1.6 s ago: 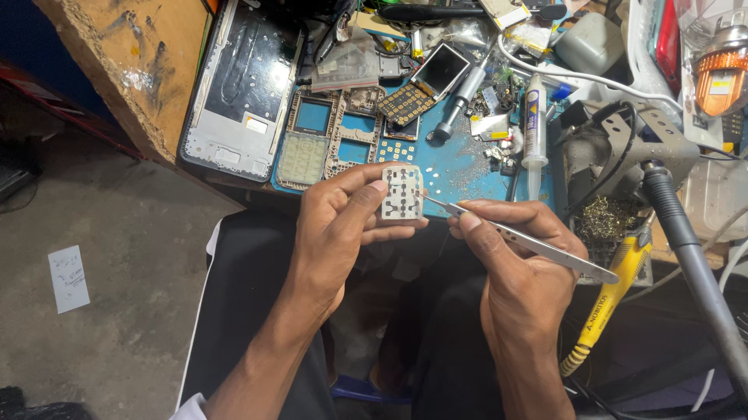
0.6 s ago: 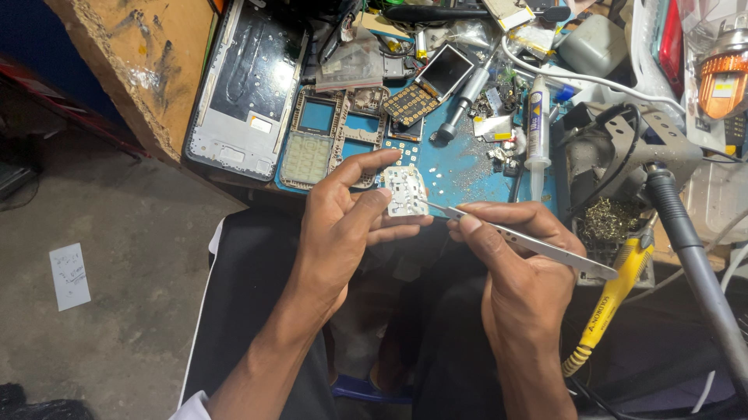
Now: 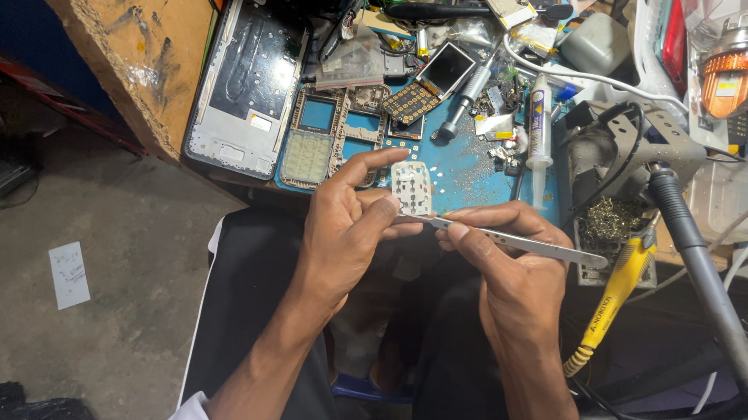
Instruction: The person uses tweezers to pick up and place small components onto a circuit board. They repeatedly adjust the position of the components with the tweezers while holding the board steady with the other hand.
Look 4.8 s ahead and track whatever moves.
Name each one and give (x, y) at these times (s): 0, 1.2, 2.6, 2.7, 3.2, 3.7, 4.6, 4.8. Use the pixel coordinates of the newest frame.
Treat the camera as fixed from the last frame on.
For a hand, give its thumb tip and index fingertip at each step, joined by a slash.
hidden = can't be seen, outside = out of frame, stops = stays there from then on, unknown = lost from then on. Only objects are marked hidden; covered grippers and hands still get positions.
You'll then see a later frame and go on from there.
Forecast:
metal tweezers: (505, 239) (506, 241) (499, 247) (499, 247) (501, 245) (507, 246) (506, 255) (514, 260)
left hand: (395, 197)/(406, 152) (397, 197)/(401, 149) (389, 195)/(395, 155) stops
right hand: (460, 228)/(466, 220) (455, 229)/(463, 223) (444, 232)/(454, 225) (446, 233)/(456, 224) (447, 232)/(458, 223) (453, 228)/(464, 220) (452, 232)/(462, 225) (454, 236)/(465, 228)

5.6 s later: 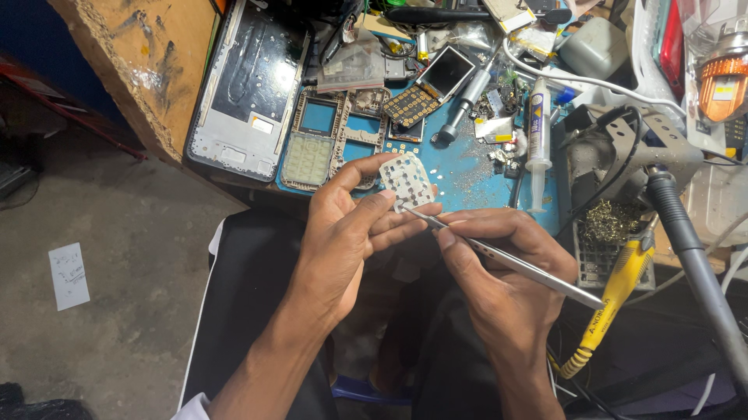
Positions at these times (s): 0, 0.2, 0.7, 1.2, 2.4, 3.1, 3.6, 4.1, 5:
white keypad dome sheet: (407, 184) (407, 184) (418, 196) (440, 212) (449, 211) (453, 209) (450, 209) (452, 208) (444, 208)
metal tweezers: (504, 257) (504, 256) (523, 238) (512, 245) (522, 247) (525, 246) (524, 245) (525, 246) (515, 246)
left hand: (388, 190)/(397, 159) (389, 192)/(395, 160) (400, 198)/(405, 156) (420, 214)/(422, 156) (429, 229)/(425, 163) (422, 213)/(419, 172) (432, 230)/(416, 171) (430, 220)/(405, 163) (426, 224)/(408, 162)
right hand: (447, 235)/(455, 228) (447, 236)/(458, 229) (502, 205)/(476, 200) (462, 222)/(463, 218) (473, 220)/(471, 223) (477, 219)/(476, 221) (476, 221)/(472, 223) (477, 221)/(473, 220) (469, 223)/(467, 222)

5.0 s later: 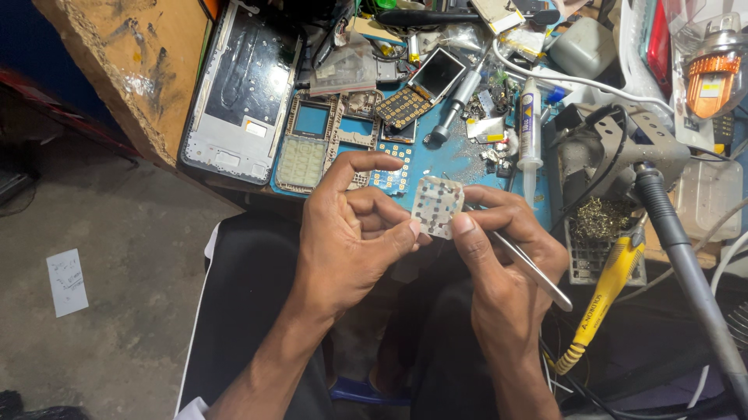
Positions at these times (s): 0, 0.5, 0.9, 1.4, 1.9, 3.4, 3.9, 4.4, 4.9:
white keypad dome sheet: (436, 208) (436, 206) (434, 207) (434, 209) (437, 208) (427, 215) (424, 215) (424, 216) (411, 205)
metal tweezers: (507, 244) (505, 246) (503, 245) (502, 247) (504, 247) (496, 247) (495, 247) (492, 246) (506, 248)
left hand: (418, 224)/(399, 161) (408, 211)/(396, 160) (408, 215)/(393, 161) (414, 214)/(392, 160) (414, 210)/(402, 163) (408, 210)/(390, 165) (409, 214)/(387, 164) (415, 217)/(400, 165) (402, 208)/(413, 168)
right hand: (460, 222)/(459, 221) (456, 222)/(455, 222) (456, 222)/(452, 222) (455, 224)/(451, 221) (456, 223)/(453, 221) (446, 230)/(445, 230) (444, 230)/(443, 230) (443, 229)/(442, 229) (471, 215)/(462, 205)

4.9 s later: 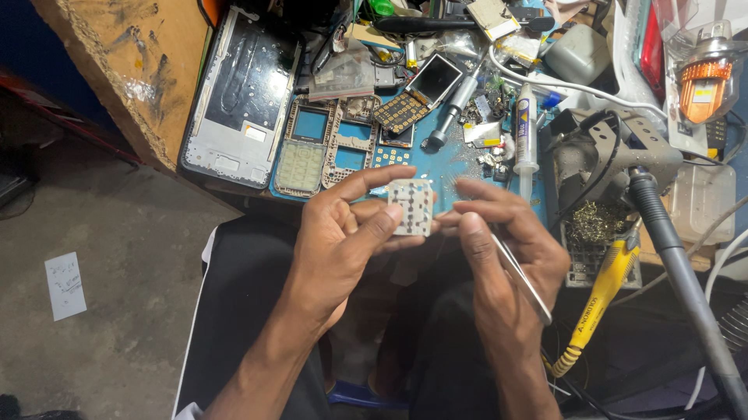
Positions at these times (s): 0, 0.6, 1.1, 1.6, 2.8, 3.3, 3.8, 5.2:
white keypad dome sheet: (410, 208) (402, 199) (403, 197) (403, 197) (403, 197) (403, 197) (403, 196) (397, 200)
metal tweezers: (505, 251) (505, 243) (490, 240) (486, 245) (483, 251) (482, 252) (484, 253) (515, 253)
left hand: (401, 211)/(412, 171) (394, 201)/(406, 168) (390, 199)/(408, 173) (391, 199)/(409, 174) (389, 200)/(405, 171) (391, 199)/(406, 171) (391, 198)/(407, 170) (382, 198)/(404, 181)
right hand: (469, 218)/(461, 208) (457, 227)/(455, 210) (444, 231)/(450, 211) (439, 234)/(446, 214) (436, 235)/(442, 220) (434, 234)/(439, 220) (436, 234)/(441, 222) (467, 227)/(473, 213)

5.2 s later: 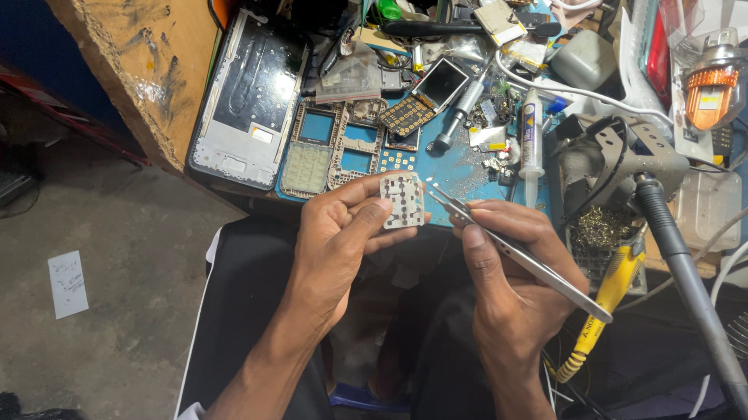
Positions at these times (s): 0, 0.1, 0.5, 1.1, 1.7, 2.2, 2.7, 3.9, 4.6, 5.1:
metal tweezers: (520, 255) (520, 256) (500, 252) (495, 248) (495, 240) (496, 237) (494, 234) (474, 275) (482, 263) (480, 262)
left hand: (387, 199)/(409, 182) (391, 204)/(407, 179) (391, 201)/(387, 168) (389, 202)/(386, 165) (391, 202)/(390, 166) (395, 201)/(401, 170) (393, 201)/(406, 169) stops
right hand: (472, 228)/(478, 214) (472, 228)/(483, 214) (454, 235)/(462, 218) (450, 234)/(457, 217) (452, 231)/(462, 213) (456, 228)/(463, 211) (465, 223)/(467, 210) (429, 247)/(436, 236) (436, 244)/(442, 232) (435, 242)/(441, 230)

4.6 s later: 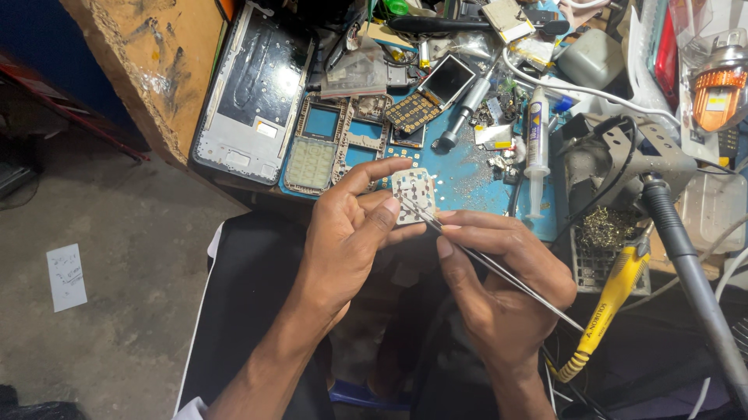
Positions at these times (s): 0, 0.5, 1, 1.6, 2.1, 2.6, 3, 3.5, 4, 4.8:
metal tweezers: (490, 264) (488, 262) (489, 263) (492, 262) (493, 260) (486, 266) (484, 267) (488, 266) (489, 265) (514, 254)
right hand: (443, 244)/(450, 231) (442, 241)/(449, 229) (441, 242)/(450, 230) (443, 241)/(452, 229) (443, 236)/(453, 224) (441, 236)/(448, 227) (438, 240)/(446, 229) (442, 237)/(450, 228) (442, 237)/(453, 229) (468, 230)/(477, 218)

